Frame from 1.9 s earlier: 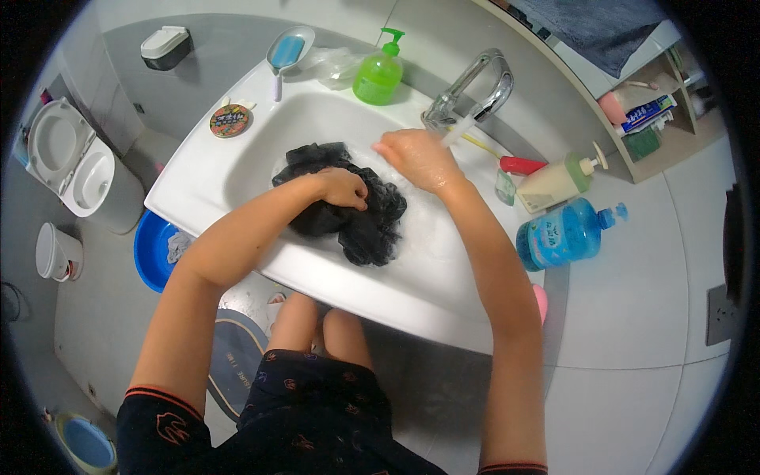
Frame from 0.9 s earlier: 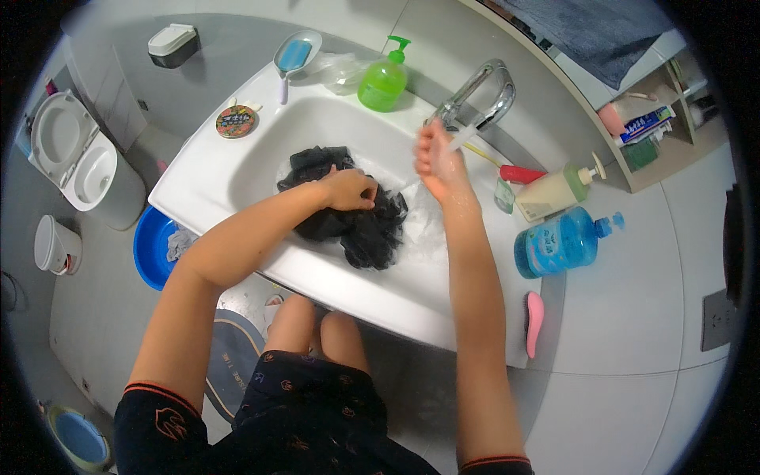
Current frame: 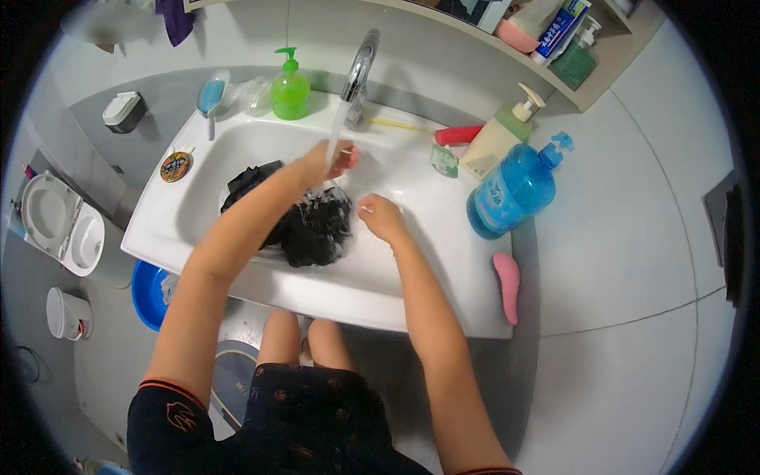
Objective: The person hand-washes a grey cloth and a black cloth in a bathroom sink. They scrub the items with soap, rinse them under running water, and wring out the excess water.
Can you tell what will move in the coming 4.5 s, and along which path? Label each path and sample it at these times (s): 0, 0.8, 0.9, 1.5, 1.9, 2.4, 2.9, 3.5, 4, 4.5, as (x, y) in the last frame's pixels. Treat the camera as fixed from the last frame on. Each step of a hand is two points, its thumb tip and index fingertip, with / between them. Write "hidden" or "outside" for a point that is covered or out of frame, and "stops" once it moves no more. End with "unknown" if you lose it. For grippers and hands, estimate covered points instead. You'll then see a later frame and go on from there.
black cloth: (306, 223) (346, 216) (341, 205) (325, 233) (324, 232) (349, 230) (320, 238) (328, 243) (327, 242) (329, 227)
left hand: (349, 146)/(348, 154) (374, 155)/(376, 171) (350, 147)/(355, 170) (331, 170)/(331, 183) (309, 174)/(296, 197) (338, 164)/(326, 181) (324, 196)/(312, 195) (332, 211)/(311, 198) (326, 195)/(317, 208) (335, 182)/(320, 187)
right hand: (357, 210)/(361, 203) (384, 160)/(353, 166) (387, 157)/(355, 161) (342, 180)/(344, 195) (342, 188)/(336, 197) (356, 171)/(357, 182) (333, 212)/(338, 220) (340, 222)/(340, 221) (331, 200)/(331, 216) (336, 188)/(349, 193)

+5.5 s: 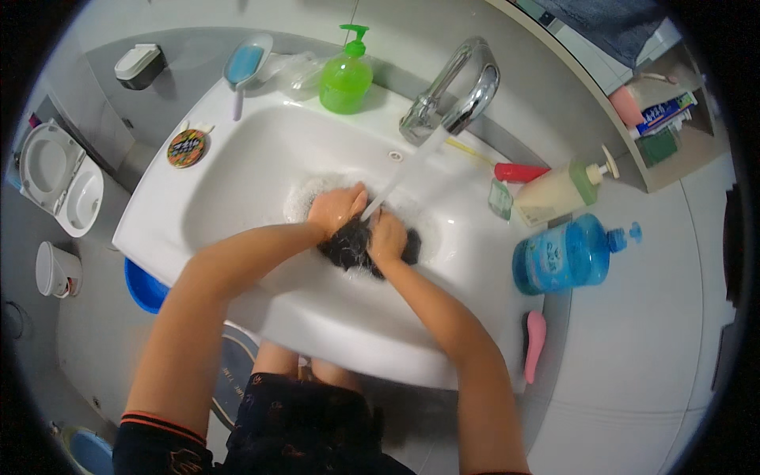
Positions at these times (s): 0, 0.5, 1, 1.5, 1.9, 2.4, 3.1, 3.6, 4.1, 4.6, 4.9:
black cloth: (356, 246) (376, 252) (351, 279) (353, 261) (368, 240) (345, 262) (348, 265) (375, 266) (359, 290) (353, 266) (357, 281)
left hand: (365, 200)/(361, 199) (387, 205)/(374, 208) (365, 271)/(364, 256) (363, 206)/(353, 219) (362, 200)/(344, 193) (365, 208)/(346, 198) (362, 206)/(351, 223) (379, 241)/(370, 233) (370, 254)/(358, 248) (369, 218)/(357, 219) (389, 270)/(382, 238)
right hand: (372, 209)/(375, 222) (398, 189)/(386, 207) (348, 286)/(357, 259) (366, 217)/(371, 229) (404, 215)/(405, 215) (351, 233)/(354, 220) (366, 214)/(370, 225) (394, 200)/(374, 213) (363, 265)/(363, 257) (370, 225)/(371, 221) (399, 231)/(385, 235)

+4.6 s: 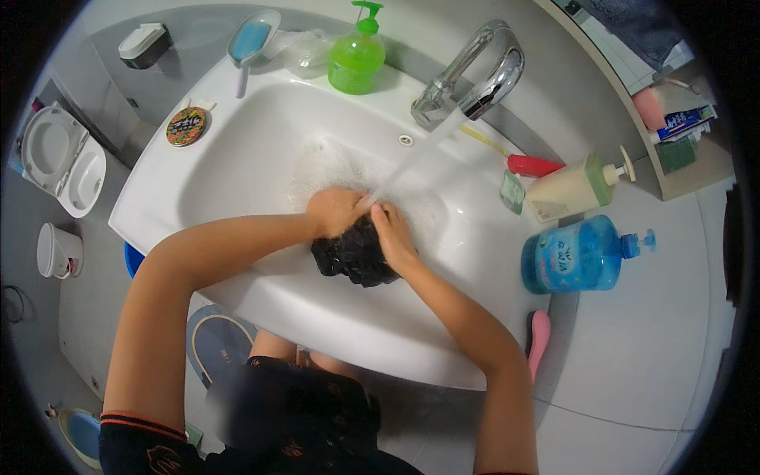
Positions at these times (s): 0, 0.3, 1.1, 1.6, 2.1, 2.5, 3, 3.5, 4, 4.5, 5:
black cloth: (355, 252) (359, 268) (359, 258) (357, 256) (351, 231) (364, 235) (361, 236) (364, 228) (363, 229) (337, 235) (346, 232)
left hand: (374, 202)/(362, 202) (392, 259)/(387, 224) (390, 259)/(385, 227) (388, 250)/(381, 208) (376, 193)/(365, 186) (388, 170)/(389, 155) (381, 218)/(377, 199) (378, 164)/(390, 184) (373, 174)/(367, 182) (375, 136)/(369, 156) (361, 180)/(346, 174)
right hand: (374, 210)/(376, 206) (405, 218)/(390, 221) (395, 187)/(394, 181) (445, 180)/(452, 167) (394, 189)/(376, 198) (393, 177)/(376, 174) (417, 210)/(407, 207) (403, 186)/(399, 177) (410, 195)/(396, 197) (353, 201)/(348, 194) (402, 222)/(394, 226)

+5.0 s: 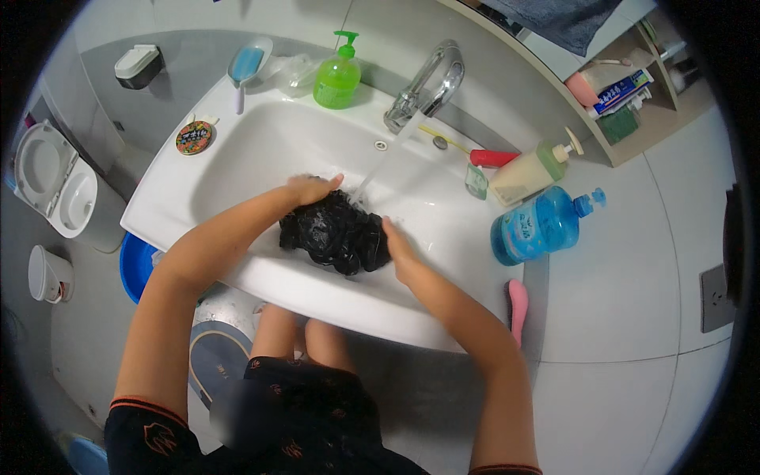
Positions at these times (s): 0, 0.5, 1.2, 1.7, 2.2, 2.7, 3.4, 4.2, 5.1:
black cloth: (335, 232) (323, 228) (332, 242) (341, 236) (350, 219) (341, 240) (329, 245) (345, 246) (351, 226)
left hand: (347, 184)/(331, 181) (348, 169)/(325, 173) (337, 259)/(334, 223) (357, 191)/(349, 187) (350, 159)/(351, 182) (356, 196)/(341, 188) (349, 194)/(343, 218) (357, 223)/(344, 224) (345, 159)/(358, 185)
right hand: (384, 218)/(377, 224) (334, 226)/(336, 222) (339, 233)/(345, 221) (358, 190)/(359, 202) (393, 167)/(370, 180) (361, 213)/(362, 208) (342, 224)/(351, 206) (361, 210)/(361, 227) (374, 165)/(354, 176)

